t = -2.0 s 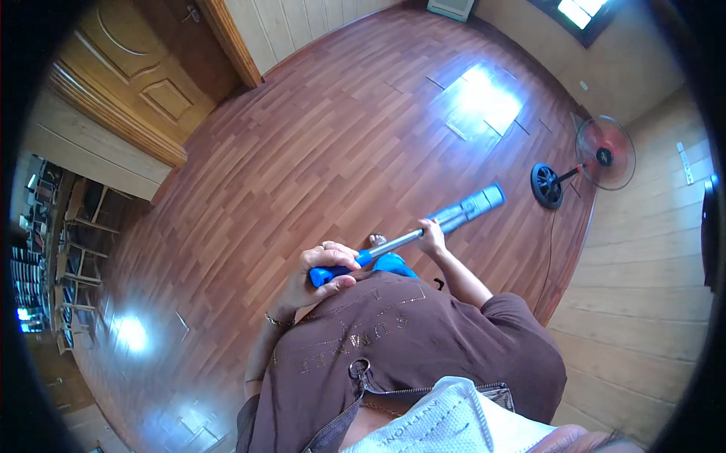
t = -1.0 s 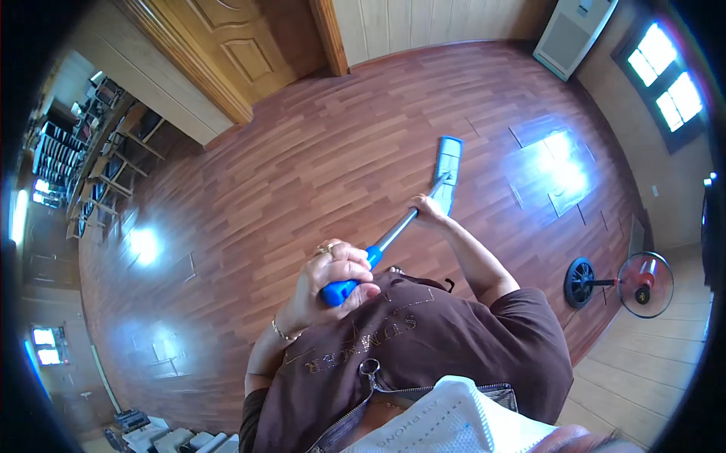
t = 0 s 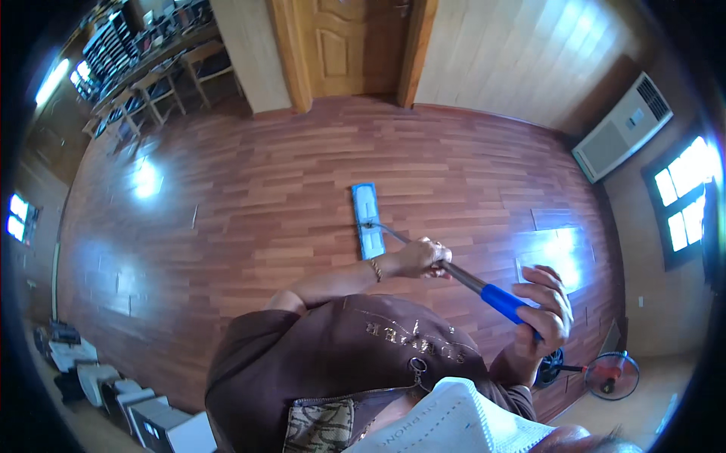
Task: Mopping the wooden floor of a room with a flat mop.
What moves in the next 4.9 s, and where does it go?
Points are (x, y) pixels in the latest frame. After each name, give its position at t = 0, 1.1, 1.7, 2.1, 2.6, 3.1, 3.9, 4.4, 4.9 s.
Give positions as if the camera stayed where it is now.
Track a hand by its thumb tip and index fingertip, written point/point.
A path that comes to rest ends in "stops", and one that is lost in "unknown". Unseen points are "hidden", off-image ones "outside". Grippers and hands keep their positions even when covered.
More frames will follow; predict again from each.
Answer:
blue flat mop with metal handle: (451, 270) (292, 282) (248, 312) (286, 286) (409, 275) (436, 251) (259, 182) (257, 168) (310, 150)
left hand: (444, 277)/(440, 267) (314, 263)/(301, 273) (258, 300)/(249, 300) (296, 278)/(288, 283) (409, 279)/(406, 276) (434, 265)/(430, 259) (278, 189)/(270, 189) (269, 177)/(262, 179) (323, 160)/(319, 158)
right hand: (513, 332)/(522, 306) (327, 343)/(331, 326) (290, 350)/(289, 344) (338, 325)/(341, 317) (452, 379)/(467, 354) (475, 348)/(483, 320) (279, 188)/(280, 183) (271, 172)/(275, 169) (301, 171)/(304, 166)

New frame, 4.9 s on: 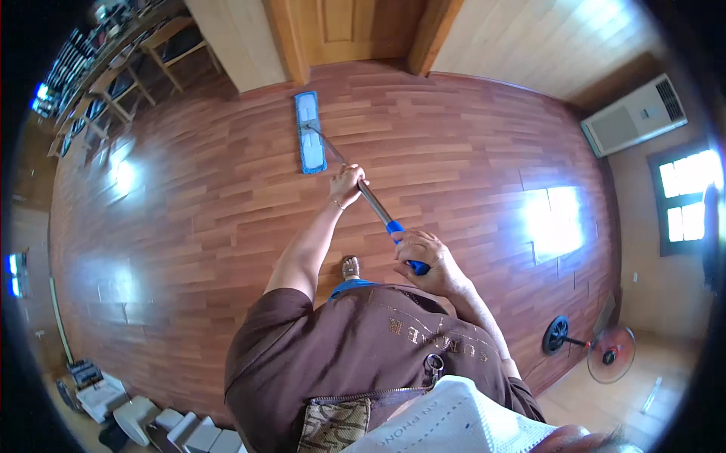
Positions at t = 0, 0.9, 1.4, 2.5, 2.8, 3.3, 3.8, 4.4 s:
blue flat mop with metal handle: (368, 194) (527, 310) (497, 297) (366, 243) (428, 296) (354, 307) (403, 291) (515, 251)
left hand: (366, 184)/(360, 181) (505, 300)/(506, 299) (475, 290)/(473, 284) (350, 226)/(345, 220) (411, 340)/(404, 269) (439, 396)/(420, 395) (427, 446)/(426, 431) (525, 306)/(527, 294)
right hand: (398, 269)/(403, 264) (550, 398)/(558, 381) (559, 409)/(561, 383) (439, 318)/(446, 311) (473, 376)/(469, 353) (327, 301)/(323, 290) (372, 286)/(373, 278) (486, 242)/(491, 240)

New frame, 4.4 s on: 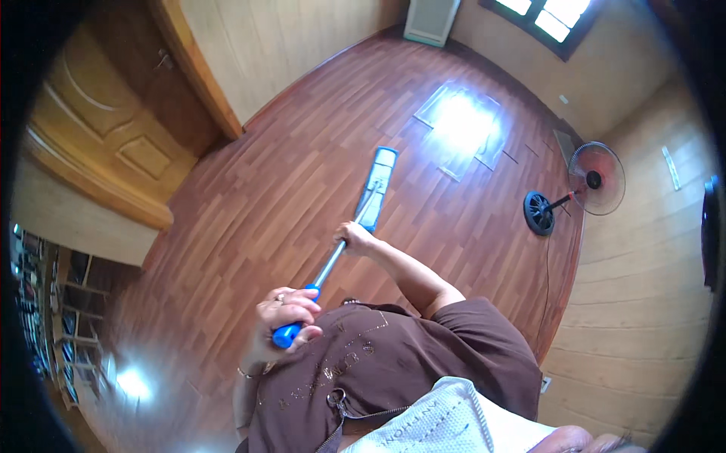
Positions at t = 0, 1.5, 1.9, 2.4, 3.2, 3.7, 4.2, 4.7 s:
blue flat mop with metal handle: (336, 255) (332, 267) (315, 191) (273, 180) (243, 279) (284, 287) (383, 286) (481, 314)
left hand: (323, 334)/(310, 324) (261, 331)/(254, 318) (294, 235)/(283, 227) (284, 208)/(277, 202) (242, 365)/(226, 361) (257, 376)/(247, 371) (357, 362)/(349, 355) (469, 374)/(466, 369)
right hand: (339, 252)/(341, 246) (343, 264)/(343, 258) (318, 204)/(314, 196) (279, 189)/(273, 187) (258, 279)/(252, 274) (299, 282)/(298, 275) (385, 276)/(385, 273) (466, 304)/(468, 299)

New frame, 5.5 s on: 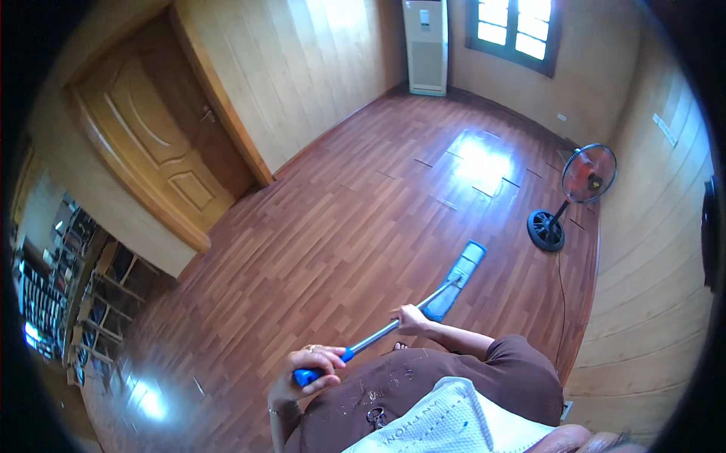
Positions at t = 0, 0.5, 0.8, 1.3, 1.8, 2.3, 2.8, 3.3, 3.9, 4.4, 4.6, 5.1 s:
blue flat mop with metal handle: (388, 328) (319, 410) (328, 426) (425, 376) (530, 323) (547, 335) (524, 339) (552, 311) (573, 321) (553, 343) (534, 374) outside
left hand: (341, 382)/(333, 376) outside outside outside (543, 374)/(543, 365) (561, 355)/(558, 348) (552, 389)/(545, 382) (585, 379)/(582, 363) (535, 324)/(530, 316) (512, 330)/(511, 328) (489, 357)/(486, 355) (435, 435)/(433, 442)
right hand: (396, 326)/(392, 324) (328, 391)/(321, 389) (332, 409)/(327, 405) (411, 362)/(408, 360) (503, 322)/(504, 318) (524, 336)/(526, 333) (494, 338)/(493, 330) (525, 342)/(508, 314) (651, 350)/(649, 338) (629, 395)/(634, 372) (627, 415)/(624, 400) outside

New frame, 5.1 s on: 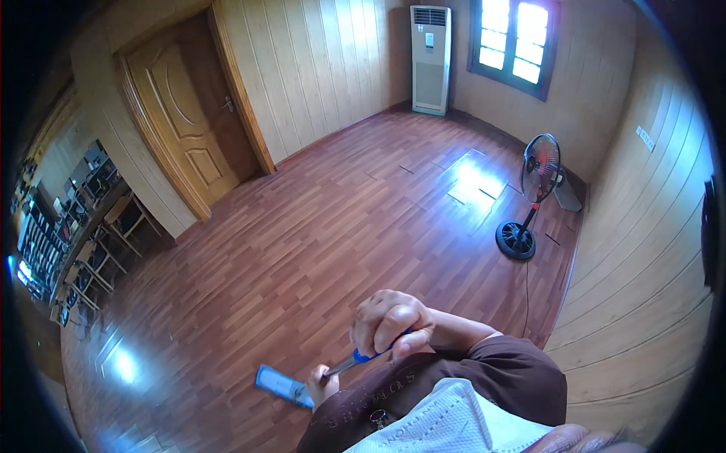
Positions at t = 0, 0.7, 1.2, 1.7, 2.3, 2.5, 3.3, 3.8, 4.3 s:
blue flat mop with metal handle: (337, 368) (363, 386) (442, 351) (529, 317) (510, 316) (473, 311) (344, 372) (372, 385) (455, 338)
left hand: (330, 370)/(326, 376) (343, 396)/(337, 398) (406, 356)/(401, 355) (493, 321)/(494, 317) (483, 323)/(485, 318) (447, 316)/(449, 311) (328, 372)/(326, 380) (349, 395)/(344, 399) (423, 340)/(413, 345)
right hand: (400, 353)/(383, 352) (409, 374)/(378, 372) (550, 335)/(531, 331) (607, 345)/(607, 332) (588, 350)/(590, 334) (556, 344)/(555, 332) (425, 353)/(376, 332) (443, 338)/(396, 331) (570, 320)/(541, 302)

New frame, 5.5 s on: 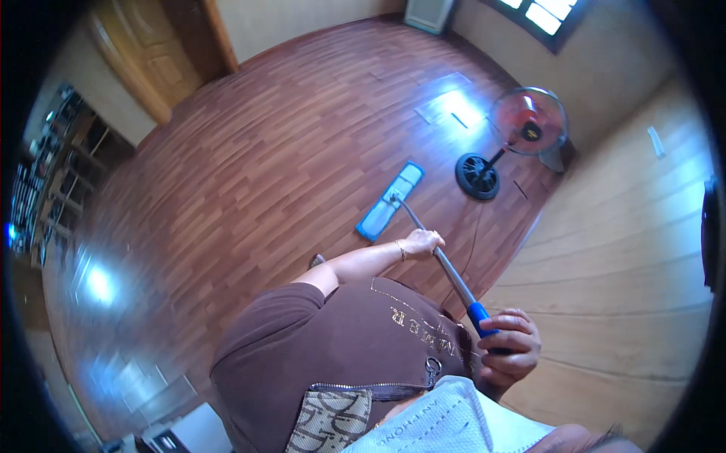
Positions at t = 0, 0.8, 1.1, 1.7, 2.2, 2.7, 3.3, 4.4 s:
blue flat mop with metal handle: (442, 259) (299, 251) (269, 253) (322, 182) (417, 184) (426, 141) (347, 117) (246, 249)
left hand: (433, 253)/(437, 250) (303, 242)/(295, 248) (274, 255)/(268, 262) (337, 197)/(330, 198) (424, 213)/(427, 207) (428, 164)/(434, 163) (350, 138)/(348, 134) (257, 263)/(256, 266)
right hand: (476, 373)/(488, 360) (385, 290)/(367, 268) (330, 226)/(322, 222) (403, 190)/(397, 171) (424, 218)/(437, 226) (457, 146)/(462, 156) (398, 95)/(397, 98) (279, 188)/(276, 179)

